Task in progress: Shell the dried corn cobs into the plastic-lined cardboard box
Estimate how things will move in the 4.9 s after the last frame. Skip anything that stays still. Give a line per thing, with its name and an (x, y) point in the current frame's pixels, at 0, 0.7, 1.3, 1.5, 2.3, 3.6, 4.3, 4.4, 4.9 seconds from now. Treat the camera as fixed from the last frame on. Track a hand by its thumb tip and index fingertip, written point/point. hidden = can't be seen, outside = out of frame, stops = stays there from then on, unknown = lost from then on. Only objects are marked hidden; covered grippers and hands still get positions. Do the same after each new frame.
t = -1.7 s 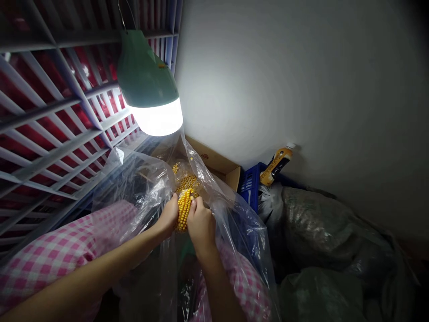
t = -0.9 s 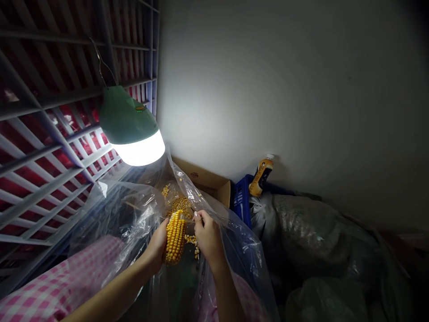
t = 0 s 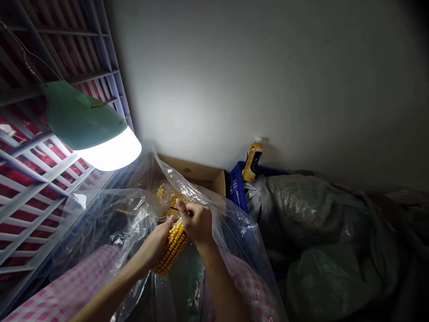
dried yellow corn cob: (171, 247) (171, 245) (160, 220) (162, 224) (171, 231) (166, 231) (157, 225) (158, 225) (161, 229)
small green-handled screwdriver: (184, 211) (184, 211) (183, 210) (184, 209) (187, 199) (188, 209) (181, 219) (183, 219) (184, 223)
left hand: (177, 217)/(182, 233) (178, 216)/(185, 230) (156, 201)/(166, 205) (160, 201)/(171, 203) (170, 208)/(180, 216) (158, 205)/(175, 217) (149, 200)/(163, 212) (149, 200)/(164, 210) (155, 203)/(164, 221)
right hand: (179, 202)/(186, 222) (201, 189)/(187, 212) (182, 209)/(175, 217) (183, 206)/(177, 217) (189, 200)/(181, 211) (190, 202)/(181, 211) (177, 216)/(176, 228) (178, 216)/(177, 228) (180, 219)/(178, 235)

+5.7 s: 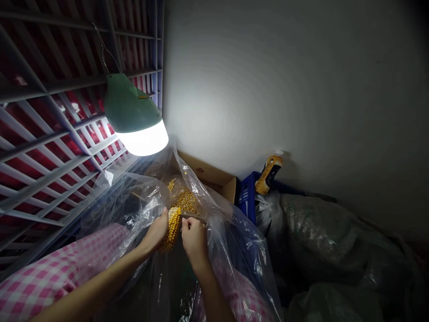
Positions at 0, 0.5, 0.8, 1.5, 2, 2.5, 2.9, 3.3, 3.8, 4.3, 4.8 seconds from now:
dried yellow corn cob: (172, 228) (172, 232) (172, 234) (176, 227) (175, 223) (179, 229) (175, 220) (177, 218) (178, 218) (178, 215) (176, 221)
small green-handled screwdriver: (188, 222) (191, 223) (189, 225) (192, 214) (201, 219) (199, 207) (194, 216) (198, 219) (199, 221) (193, 222) (194, 215)
left hand: (171, 207)/(176, 222) (177, 208)/(177, 225) (173, 211)/(177, 227) (171, 207)/(181, 214) (171, 202)/(181, 212) (179, 204)/(188, 214) (172, 199)/(180, 208) (174, 199)/(176, 213) (176, 200)/(176, 215) (174, 203)/(176, 217) (173, 199)/(182, 210)
right hand: (187, 219)/(181, 230) (189, 221)/(188, 233) (187, 223)/(183, 235) (193, 214)/(190, 220) (200, 219)/(195, 222) (195, 206)/(191, 210) (191, 212)/(188, 218) (194, 217)/(191, 226) (196, 219)/(192, 229) (190, 219)/(185, 228) (188, 209)/(186, 218)

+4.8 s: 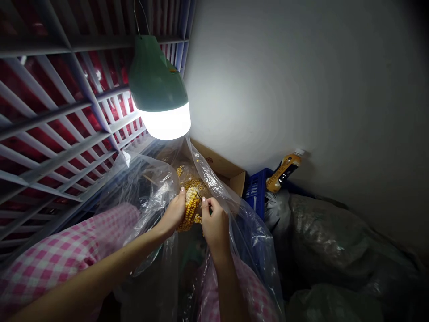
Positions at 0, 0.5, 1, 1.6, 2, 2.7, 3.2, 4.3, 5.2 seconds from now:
dried yellow corn cob: (190, 208) (192, 212) (190, 211) (184, 205) (187, 207) (186, 216) (188, 212) (185, 217) (183, 212)
small green-handled screwdriver: (208, 206) (209, 198) (209, 197) (208, 207) (209, 214) (208, 219) (213, 216) (208, 220) (198, 217)
left hand: (188, 187)/(195, 198) (190, 188)/(196, 203) (188, 187)/(195, 201) (182, 187)/(193, 193) (186, 185)/(195, 198) (187, 189)/(196, 207) (187, 190)/(198, 204) (186, 195)/(196, 208) (178, 202)/(188, 204)
right hand: (204, 199)/(200, 208) (204, 193)/(201, 199) (208, 193)/(201, 205) (206, 203)/(199, 210) (206, 210)/(201, 227) (203, 215)/(200, 232) (210, 212)/(206, 230) (204, 217)/(203, 235) (197, 213)/(192, 222)

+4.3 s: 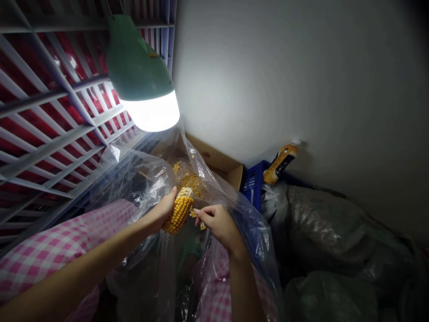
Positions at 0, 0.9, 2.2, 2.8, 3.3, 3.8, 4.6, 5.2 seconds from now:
dried yellow corn cob: (178, 211) (178, 207) hidden hidden (176, 194) (175, 192) (190, 197) (185, 196)
small green-handled screwdriver: (200, 212) (192, 210) (190, 205) (190, 206) (190, 199) (187, 198) (216, 186) (212, 186)
left hand: (179, 189)/(189, 202) (172, 196)/(182, 198) unknown
right hand: (196, 210)/(196, 227) (191, 206)/(187, 215) (189, 201)/(184, 204) (189, 201)/(184, 206) (188, 196)/(187, 197) (186, 200)/(185, 198) (213, 188)/(210, 188) (210, 189)/(207, 189)

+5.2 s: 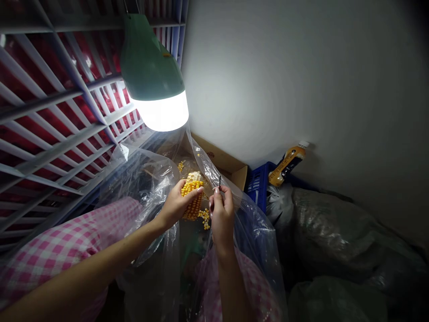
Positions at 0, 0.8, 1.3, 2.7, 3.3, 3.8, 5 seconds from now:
small green-handled screwdriver: (219, 187) (208, 196) (203, 196) (209, 205) (202, 206) (202, 202) (197, 199)
left hand: (202, 188)/(196, 187) (188, 176)/(198, 181) (188, 178)/(195, 186) (184, 175)/(190, 184) (186, 183)/(188, 193) (183, 182)/(188, 187) (180, 187)/(185, 193)
right hand: (217, 190)/(214, 190) (196, 195)/(204, 193) (198, 195)/(199, 196) (204, 200)/(200, 205) (199, 201)/(195, 206) (200, 198)/(197, 203) (197, 196)/(193, 198)

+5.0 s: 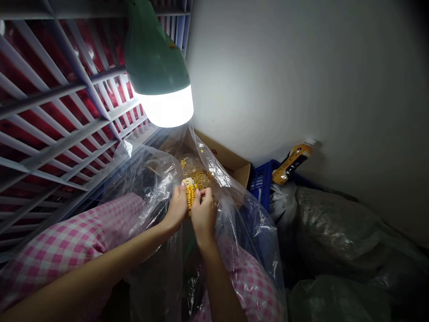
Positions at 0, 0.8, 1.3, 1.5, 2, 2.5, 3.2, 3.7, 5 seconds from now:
dried yellow corn cob: (190, 196) (194, 195) (196, 200) (195, 199) (196, 202) (194, 204) (195, 204) (190, 208) (189, 208)
small green-handled screwdriver: (200, 196) (215, 203) (220, 207) (220, 206) (220, 210) (214, 210) (210, 206) (203, 207) (214, 203)
left hand: (183, 184)/(188, 190) (198, 179)/(203, 186) (202, 179)/(207, 191) (200, 178)/(207, 190) (200, 179)/(206, 195) (197, 183)/(201, 196) (196, 186)/(199, 196) (186, 192)/(192, 200) (194, 197)/(195, 206)
right hand: (200, 193)/(196, 195) (211, 199)/(214, 210) (213, 203)/(218, 213) (213, 204)/(218, 214) (213, 207)/(219, 217) (209, 207)/(213, 217) (205, 206)/(205, 216) (204, 206)/(201, 211) (212, 202)/(207, 207)

